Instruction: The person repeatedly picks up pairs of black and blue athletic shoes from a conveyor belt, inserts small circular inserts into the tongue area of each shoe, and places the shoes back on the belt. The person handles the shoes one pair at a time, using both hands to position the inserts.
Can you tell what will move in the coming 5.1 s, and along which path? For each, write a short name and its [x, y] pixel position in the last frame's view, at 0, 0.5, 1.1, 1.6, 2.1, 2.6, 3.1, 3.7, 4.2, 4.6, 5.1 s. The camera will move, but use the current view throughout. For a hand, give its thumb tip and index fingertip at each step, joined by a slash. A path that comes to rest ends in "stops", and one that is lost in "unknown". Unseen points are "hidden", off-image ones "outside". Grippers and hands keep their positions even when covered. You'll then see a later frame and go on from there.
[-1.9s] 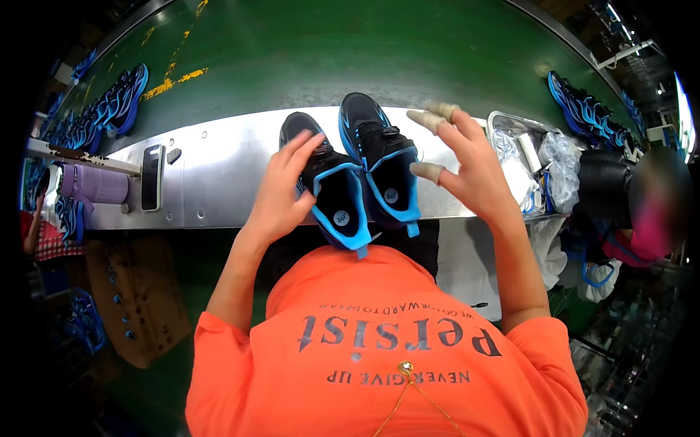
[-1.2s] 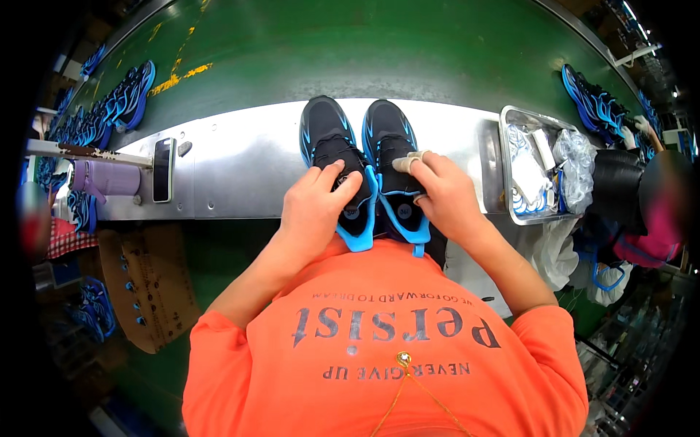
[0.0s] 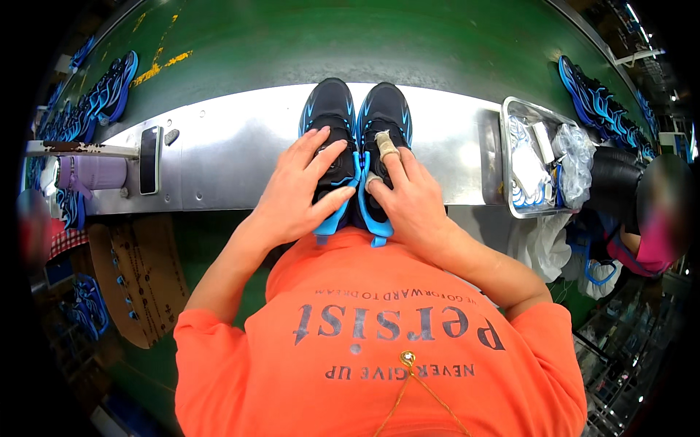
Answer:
left hand: [331, 182]/[339, 148] [344, 163]/[342, 149] [337, 168]/[343, 144] [333, 166]/[337, 139] [390, 196]/[396, 195] [391, 184]/[397, 184] [382, 206]/[387, 206] [314, 178]/[319, 143] [305, 169]/[314, 144] [305, 177]/[312, 153] [306, 168]/[304, 147]
right hand: [380, 195]/[373, 179] [391, 180]/[378, 165] [388, 170]/[390, 150] [389, 170]/[388, 147] [391, 168]/[385, 143] [394, 169]/[386, 146] [397, 163]/[397, 137] [405, 151]/[400, 142] [403, 148]/[397, 142] [404, 152]/[402, 150] [403, 156]/[399, 151]

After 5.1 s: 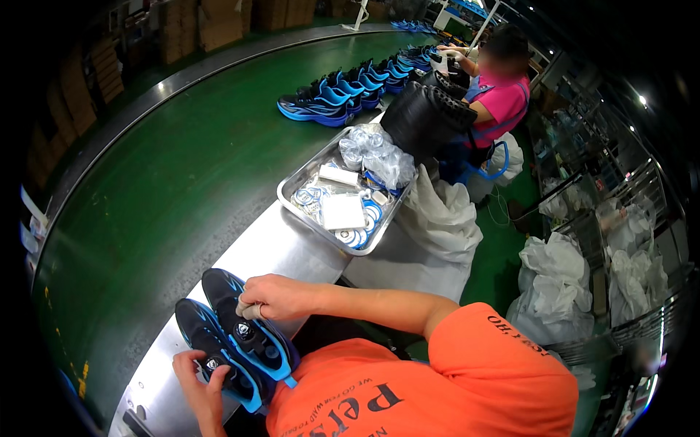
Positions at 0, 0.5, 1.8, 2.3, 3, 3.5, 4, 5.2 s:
black and blue athletic shoe: [219, 354] [207, 365] [204, 376] [209, 373] [205, 377] stops
left hand: [219, 370]/[206, 359] [213, 396]/[234, 398] [214, 399]/[223, 386] [214, 371]/[202, 374] [222, 406]/[228, 394] [237, 401]/[245, 383] [270, 399]/[253, 383] [244, 337]/[228, 337]
right hand: [252, 313]/[249, 312] [237, 313]/[226, 312] [208, 387]/[194, 375] [224, 387]/[200, 364] [213, 383]/[196, 374] [218, 311]/[203, 302] [246, 333]/[216, 312] [252, 364]/[220, 330]

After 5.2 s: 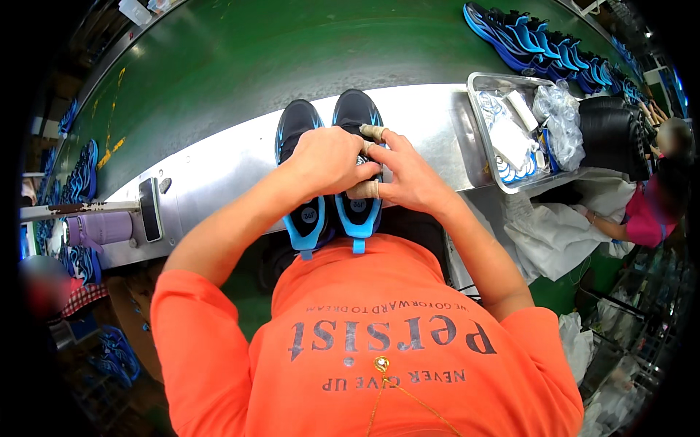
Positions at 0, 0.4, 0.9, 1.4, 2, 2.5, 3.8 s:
black and blue athletic shoe: [302, 169] [302, 169] [294, 169] [228, 62] [196, 80] stops
black and blue athletic shoe: [358, 164] [356, 163] [348, 165] [273, 57] [234, 64] stops
black and blue athletic shoe: [494, 36] [494, 36] [494, 36] [494, 36] [494, 36] [426, 1] [277, 184]
black and blue athletic shoe: [516, 36] [516, 36] [516, 36] [516, 36] [516, 36] outside [331, 175]
left hand: [373, 165]/[353, 156] [357, 164]/[339, 187] [351, 248]/[339, 213] [295, 32]/[278, 36] [328, 176]/[324, 146] [335, 169]/[332, 140] [302, 221]/[304, 200]
right hand: [356, 195]/[352, 144] [361, 178]/[356, 130] [358, 175]/[345, 144] [383, 168]/[377, 141] [508, 52]/[517, 32] [465, 26]/[477, 17] [367, 207]/[338, 179]

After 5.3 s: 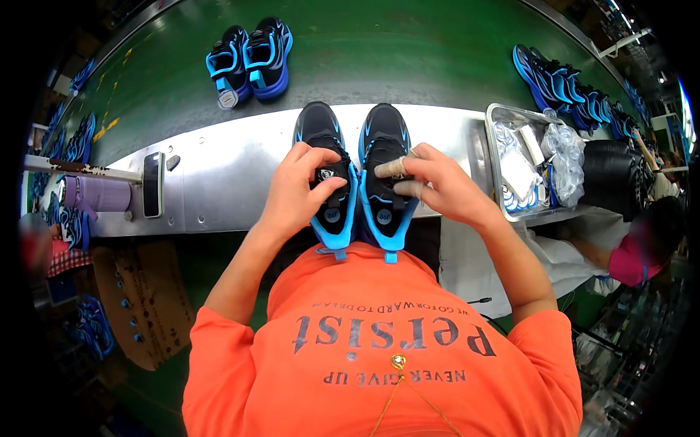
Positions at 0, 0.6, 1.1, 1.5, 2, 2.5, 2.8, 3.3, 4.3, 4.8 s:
black and blue athletic shoe: [386, 176] [392, 176] [393, 176] [393, 176] [393, 173] [393, 171] [394, 171] [394, 172] [409, 173] [404, 175]
left hand: [334, 184]/[334, 157] [338, 184]/[341, 149] [340, 184]/[341, 149] [334, 179]/[342, 146] [394, 211]/[396, 207] [396, 200]/[405, 201] [398, 200]/[407, 202] [398, 200]/[409, 206] [407, 190]/[401, 183] [347, 160]/[347, 153]
right hand: [395, 191]/[388, 169] [402, 189]/[391, 168] [400, 189]/[392, 166] [400, 194]/[391, 170] [402, 189]/[392, 163] [398, 189]/[389, 164] [396, 189]/[394, 170] [422, 154]/[421, 137] [417, 193]/[409, 153] [411, 187]/[407, 160]

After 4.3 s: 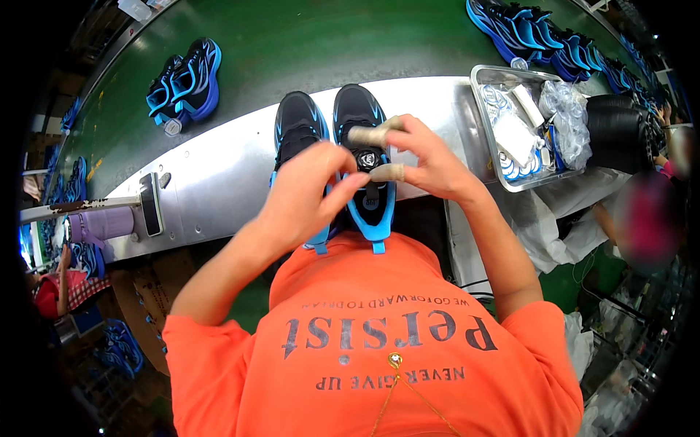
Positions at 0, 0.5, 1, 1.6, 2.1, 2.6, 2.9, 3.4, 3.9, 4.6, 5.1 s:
black and blue athletic shoe: [301, 162] [313, 165] [317, 164] [314, 165] [319, 165] [320, 162] [320, 161] [321, 164] [318, 164] [316, 156] [206, 67]
black and blue athletic shoe: [364, 161] [363, 162] [366, 160] [361, 161] [368, 159] [368, 159] [368, 159] [368, 159] [368, 159] [369, 159] [251, 47]
left hand: [357, 182]/[351, 175] [292, 160]/[292, 151] [315, 180]/[312, 147] [305, 175]/[311, 147] [292, 191]/[313, 190] [299, 188]/[319, 188] [299, 188]/[322, 187] [328, 167]/[304, 164] [301, 193]/[301, 199] [369, 215]/[371, 198] [234, 48]/[233, 42]
right hand: [376, 181]/[361, 138] [369, 175]/[360, 146] [378, 159]/[369, 133] [375, 152]/[364, 134] [309, 177]/[290, 159] [310, 172]/[302, 155] [310, 176]/[301, 159] [324, 190]/[307, 141] [323, 178]/[300, 155] [351, 98]/[341, 87] [481, 56]/[484, 36]

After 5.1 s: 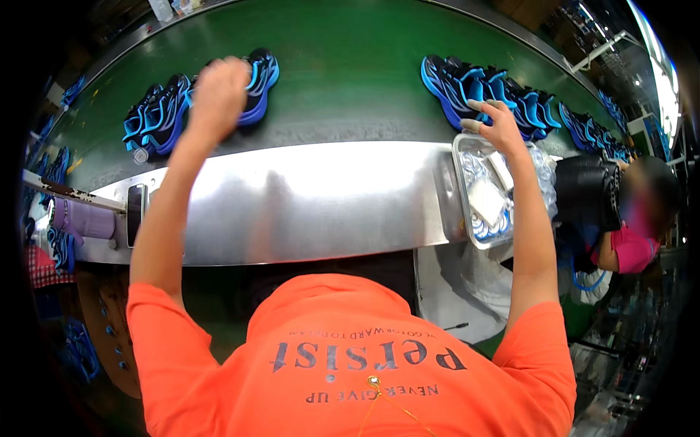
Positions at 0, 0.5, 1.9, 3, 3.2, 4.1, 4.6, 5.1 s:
black and blue athletic shoe: [210, 96] [187, 108] stops
black and blue athletic shoe: [255, 87] [226, 98] stops
black and blue athletic shoe: [445, 92] [435, 77] [280, 226] [284, 228] [283, 228] [285, 226] stops
black and blue athletic shoe: [470, 93] [467, 79] [327, 229] [332, 233] [331, 232] [336, 231] [342, 226] [346, 226]
left hand: [242, 86]/[241, 80] [273, 234]/[276, 233] [285, 247]/[301, 233] [298, 228]/[295, 207] [300, 231]/[299, 213] [291, 226]/[292, 197] [292, 231]/[297, 207] [292, 227]/[287, 197]
right hand: [461, 124]/[467, 104] [458, 108]/[467, 95] [366, 251]/[342, 231] [361, 230]/[354, 212] [355, 232]/[352, 214] [357, 229]/[350, 209] [360, 223]/[350, 206] [362, 225]/[348, 207]

